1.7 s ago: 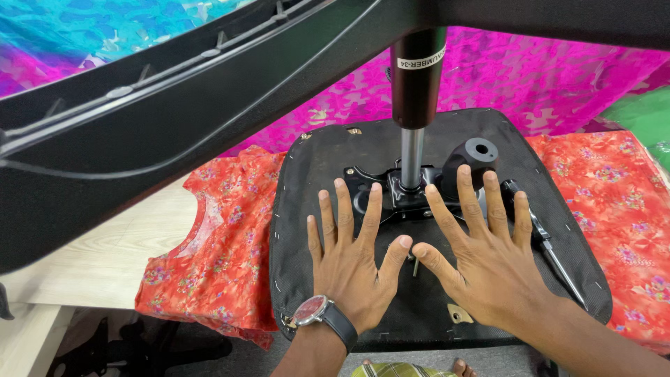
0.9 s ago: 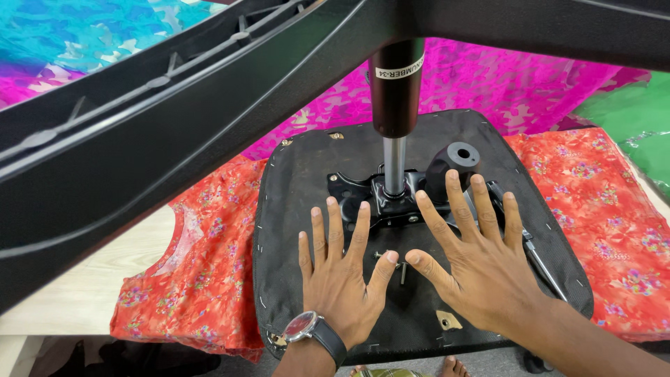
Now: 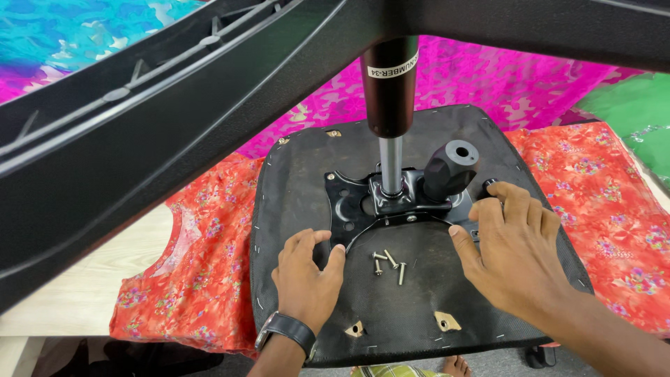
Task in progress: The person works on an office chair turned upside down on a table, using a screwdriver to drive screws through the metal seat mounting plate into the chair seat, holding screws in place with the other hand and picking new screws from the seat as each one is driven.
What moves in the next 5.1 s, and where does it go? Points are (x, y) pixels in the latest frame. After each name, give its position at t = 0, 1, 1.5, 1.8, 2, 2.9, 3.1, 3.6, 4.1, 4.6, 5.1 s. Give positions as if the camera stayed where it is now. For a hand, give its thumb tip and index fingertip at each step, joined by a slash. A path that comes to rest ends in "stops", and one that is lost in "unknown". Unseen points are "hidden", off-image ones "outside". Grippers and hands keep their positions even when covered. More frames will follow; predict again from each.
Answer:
black-handled screwdriver: (490, 187) (490, 187) (498, 193) (509, 203) (508, 203) (465, 224) (445, 227) (383, 191) (368, 207) (363, 218) (358, 218)
left hand: (340, 250)/(325, 235) (346, 272)/(338, 248) (347, 258)/(348, 245) (348, 262)/(336, 236) (350, 265)/(332, 238) (351, 266)/(335, 242) (343, 257)/(338, 246) (343, 252)/(344, 249) (343, 256)/(341, 251) stops
right hand: (456, 235)/(478, 212) (452, 263)/(457, 230) (498, 228)/(504, 202) (511, 222)/(533, 203) (512, 223)/(531, 208) (455, 234)/(490, 249) (433, 225)/(462, 237) (379, 197)/(389, 164) (372, 218)/(384, 183) (364, 229)/(375, 189) (366, 230)/(371, 184)

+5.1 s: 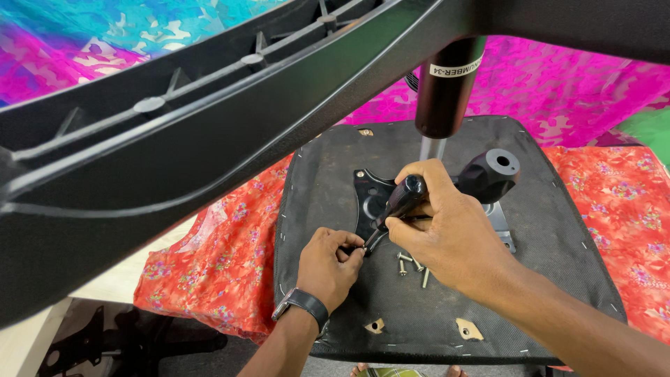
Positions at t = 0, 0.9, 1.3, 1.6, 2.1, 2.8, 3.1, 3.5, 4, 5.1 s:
black-handled screwdriver: (393, 212) (386, 214) (390, 211) (397, 209) (406, 203) (446, 206) (469, 227) (500, 238) (531, 272) (550, 259)
silver screw: (364, 249) (365, 250) (366, 250) (366, 250) (367, 246) hidden hidden hidden (493, 253) (506, 243)
left hand: (361, 253)/(360, 244) (362, 253)/(362, 243) (365, 255)/(367, 243) (363, 251)/(362, 246) (364, 241)/(357, 246) (413, 227)/(417, 230) (457, 241)/(461, 244) (472, 249)/(483, 247) (484, 256)/(480, 241) (499, 282)/(499, 248)
right hand: (395, 225)/(404, 181) (384, 226)/(394, 181) (387, 224)/(398, 179) (394, 220)/(409, 176) (408, 207)/(430, 173) (429, 217)/(445, 200) (453, 237)/(475, 229) (480, 251)/(491, 253) (494, 251)/(498, 250) (508, 242)/(515, 240)

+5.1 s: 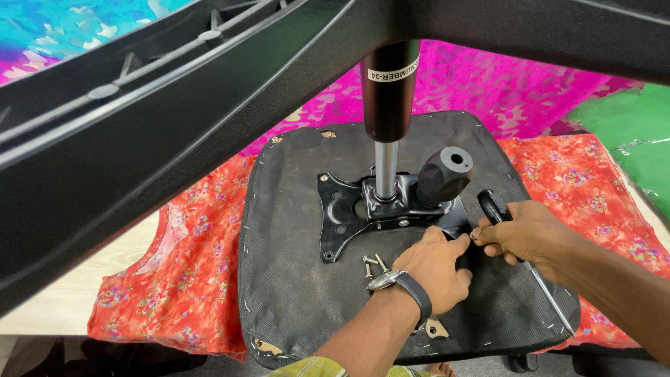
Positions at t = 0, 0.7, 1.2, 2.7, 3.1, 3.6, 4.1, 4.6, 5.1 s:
black-handled screwdriver: (516, 249) (509, 251) (522, 245) (499, 183) (496, 184) (494, 187) (493, 190) (486, 196) (482, 199)
left hand: (466, 277)/(466, 242) (465, 283)/(460, 237) (465, 270)/(460, 238) (476, 248)/(456, 239) (478, 254)/(460, 242) (472, 252)/(462, 238) (471, 247)/(465, 242) (472, 243)/(466, 237) (466, 242)/(466, 238)
right hand: (476, 235)/(483, 232) (471, 238)/(476, 235) (483, 212)/(488, 221) (488, 156)/(525, 141) (489, 162)/(528, 148) (486, 166)/(526, 149) (482, 168)/(524, 150) (471, 187)/(490, 148) (477, 184)/(468, 134)

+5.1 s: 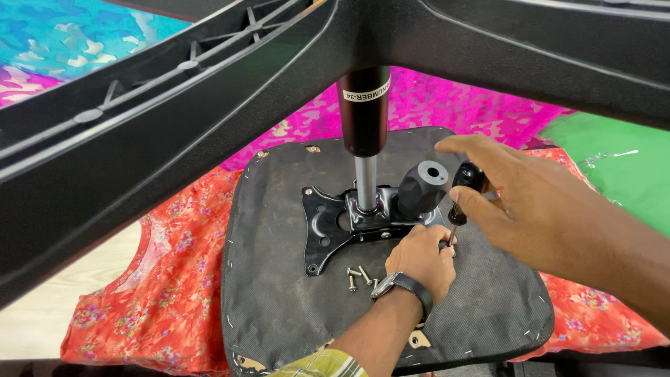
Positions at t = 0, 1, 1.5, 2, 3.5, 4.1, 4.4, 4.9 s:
black-handled screwdriver: (460, 210) (467, 206) (469, 204) (472, 199) (475, 209) (475, 208) (473, 205) (479, 210)
left hand: (450, 251)/(450, 246) (458, 257)/(447, 251) (463, 255)/(448, 247) (459, 251)/(447, 251) (462, 248)/(452, 244) (448, 256)/(445, 230) (450, 258)/(438, 235) (464, 244)/(450, 242)
right hand: (454, 197)/(445, 148) (449, 188)/(472, 172) (451, 187)/(469, 175) (458, 180)/(463, 161) (464, 182)/(514, 193) (501, 194)/(489, 164) (490, 186)/(512, 176) (485, 181)/(544, 197)

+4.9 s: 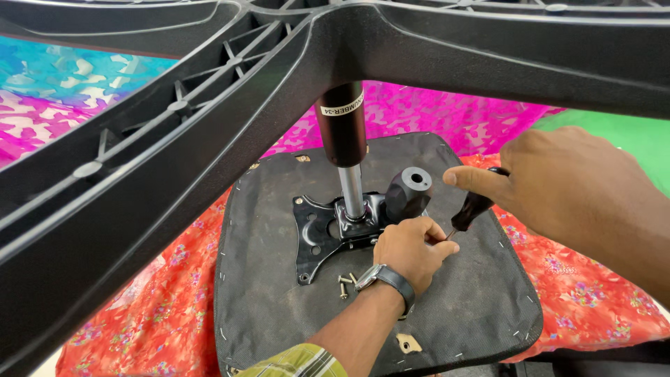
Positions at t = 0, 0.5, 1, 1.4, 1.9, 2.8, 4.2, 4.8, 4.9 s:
left hand: (456, 248)/(442, 246) (449, 246)/(452, 244) (435, 267)/(433, 241) (452, 258)/(439, 241) (454, 249)/(444, 247) (439, 264)/(440, 240) (445, 252)/(452, 244) (444, 261)/(437, 249) (450, 264)/(436, 254)
right hand: (470, 186)/(529, 199) (487, 199)/(468, 170) (473, 192)/(495, 180) (460, 180)/(535, 201) (469, 178)/(539, 226) (477, 200)/(502, 191) (485, 218)/(472, 198) (465, 197)/(496, 193) (462, 198)/(502, 198)

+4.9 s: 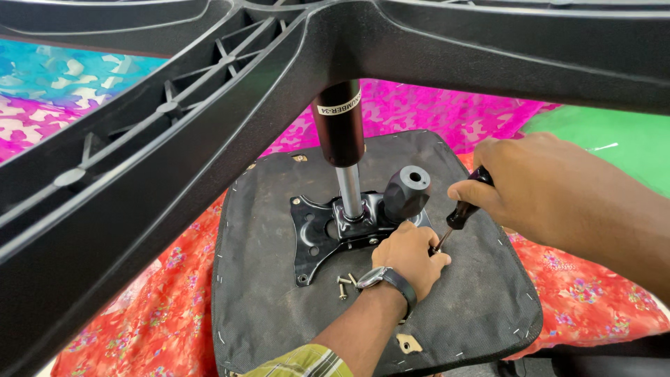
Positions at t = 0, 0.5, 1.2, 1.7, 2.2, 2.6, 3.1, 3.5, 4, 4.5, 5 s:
left hand: (448, 261)/(434, 252) (446, 253)/(438, 254) (437, 254)/(435, 252) (446, 253)/(431, 252) (438, 254)/(441, 254) (439, 252)/(436, 252) (448, 259)/(430, 252) (438, 252)/(437, 252) (445, 254)/(433, 255) (436, 253)/(442, 253) (439, 252)/(438, 251)
right hand: (459, 195)/(499, 195) (464, 184)/(512, 209) (484, 195)/(482, 179) (458, 179)/(498, 182) (492, 209)/(475, 197) (457, 193)/(543, 209) (491, 223)/(477, 202) (480, 198)/(474, 180) (472, 179)/(508, 185) (502, 217)/(481, 195) (457, 173)/(529, 207)

